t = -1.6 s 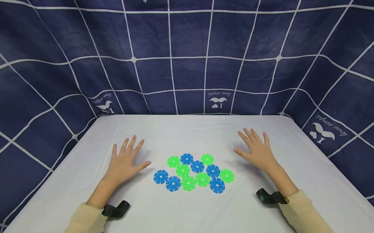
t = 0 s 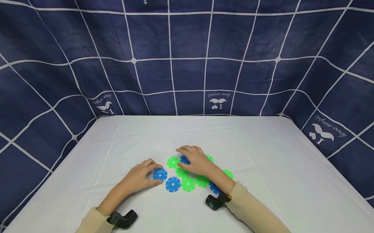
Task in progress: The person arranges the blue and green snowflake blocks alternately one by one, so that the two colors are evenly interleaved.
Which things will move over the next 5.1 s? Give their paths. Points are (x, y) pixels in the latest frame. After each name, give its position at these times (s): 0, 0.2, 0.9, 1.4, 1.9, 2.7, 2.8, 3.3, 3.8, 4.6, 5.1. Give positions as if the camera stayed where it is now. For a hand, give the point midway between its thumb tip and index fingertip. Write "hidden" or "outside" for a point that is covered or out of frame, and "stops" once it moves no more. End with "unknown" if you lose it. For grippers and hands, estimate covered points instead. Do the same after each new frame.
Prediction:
blue snowflake block: (160, 175) (160, 175) (158, 169) (155, 159) (158, 154) (149, 153) (149, 153) (147, 153) stops
green snowflake block: (174, 162) (174, 162) (174, 165) (177, 166) (177, 167) (177, 166) (177, 166) (178, 165) (178, 162) (165, 155) (163, 154)
left hand: (160, 178) (159, 178) (156, 170) (152, 158) (155, 152) (146, 151) (146, 151) (144, 152) stops
right hand: (174, 159) (169, 161) (167, 164) (169, 168) (169, 167) (169, 167) (170, 166) (171, 164) (172, 161) (160, 155) (159, 155)

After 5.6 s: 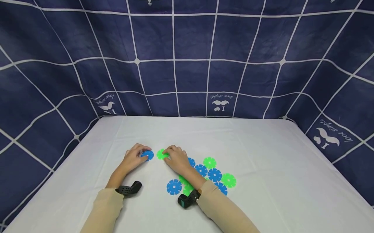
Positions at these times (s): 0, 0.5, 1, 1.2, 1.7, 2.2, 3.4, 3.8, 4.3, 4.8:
blue snowflake block: (190, 162) (190, 162) (189, 163) (189, 163) (188, 163) (189, 163) (177, 150) (175, 152) stops
right hand: (160, 157) (158, 157) (166, 159) (172, 160) (186, 164) (187, 164) (174, 147) (174, 151) (170, 153) (170, 154)

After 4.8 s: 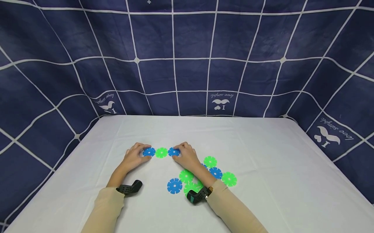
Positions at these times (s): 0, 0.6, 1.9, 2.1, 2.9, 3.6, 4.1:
right hand: (170, 153) (180, 151) (208, 161) (208, 162) (208, 161) (209, 161) (208, 156)

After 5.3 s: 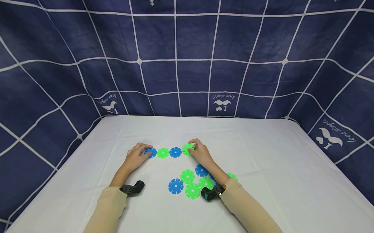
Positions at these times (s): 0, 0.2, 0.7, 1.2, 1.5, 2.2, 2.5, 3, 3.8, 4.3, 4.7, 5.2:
blue snowflake block: (202, 170) (202, 170) (202, 170) (202, 170) (202, 170) (202, 170) (202, 170) (202, 170) (203, 167) (203, 166) (203, 160) (201, 149)
right hand: (186, 147) (186, 149) (186, 151) (184, 153) (183, 153) (197, 160) (199, 168) (199, 170) (200, 168) (199, 164) (200, 157) (199, 147)

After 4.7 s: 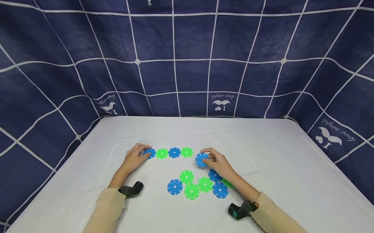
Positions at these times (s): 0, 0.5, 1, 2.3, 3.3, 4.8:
blue snowflake block: (202, 161) (199, 149) stops
green snowflake block: (186, 177) (186, 177) (186, 177) (186, 177) (186, 177) (197, 166)
right hand: (199, 158) (197, 147) (198, 150) (196, 151) (188, 178) (196, 163)

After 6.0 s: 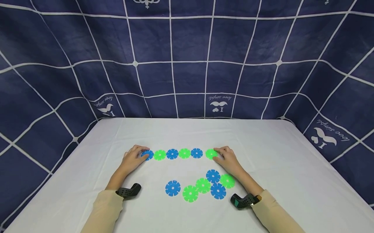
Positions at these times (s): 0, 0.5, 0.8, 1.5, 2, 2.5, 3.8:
blue snowflake block: (213, 176) (213, 176) (213, 176) (213, 176) (213, 176) (212, 176) (222, 150)
right hand: (212, 154) (211, 157) (211, 157) (211, 157) (208, 168) (210, 178) (220, 149)

